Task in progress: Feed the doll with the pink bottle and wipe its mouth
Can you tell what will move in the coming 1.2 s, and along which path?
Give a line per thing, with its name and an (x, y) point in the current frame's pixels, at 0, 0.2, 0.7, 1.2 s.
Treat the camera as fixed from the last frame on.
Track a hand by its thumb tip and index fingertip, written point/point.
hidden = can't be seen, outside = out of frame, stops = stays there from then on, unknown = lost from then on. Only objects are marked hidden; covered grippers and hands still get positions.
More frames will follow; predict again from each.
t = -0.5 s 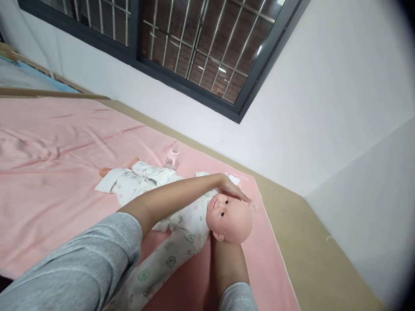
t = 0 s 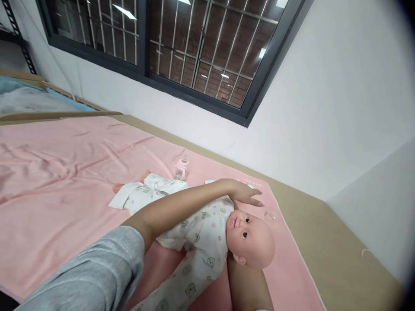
left hand: (262, 209)/(262, 193) (236, 189)/(244, 175) (187, 145)/(183, 134) (176, 171)/(183, 158)

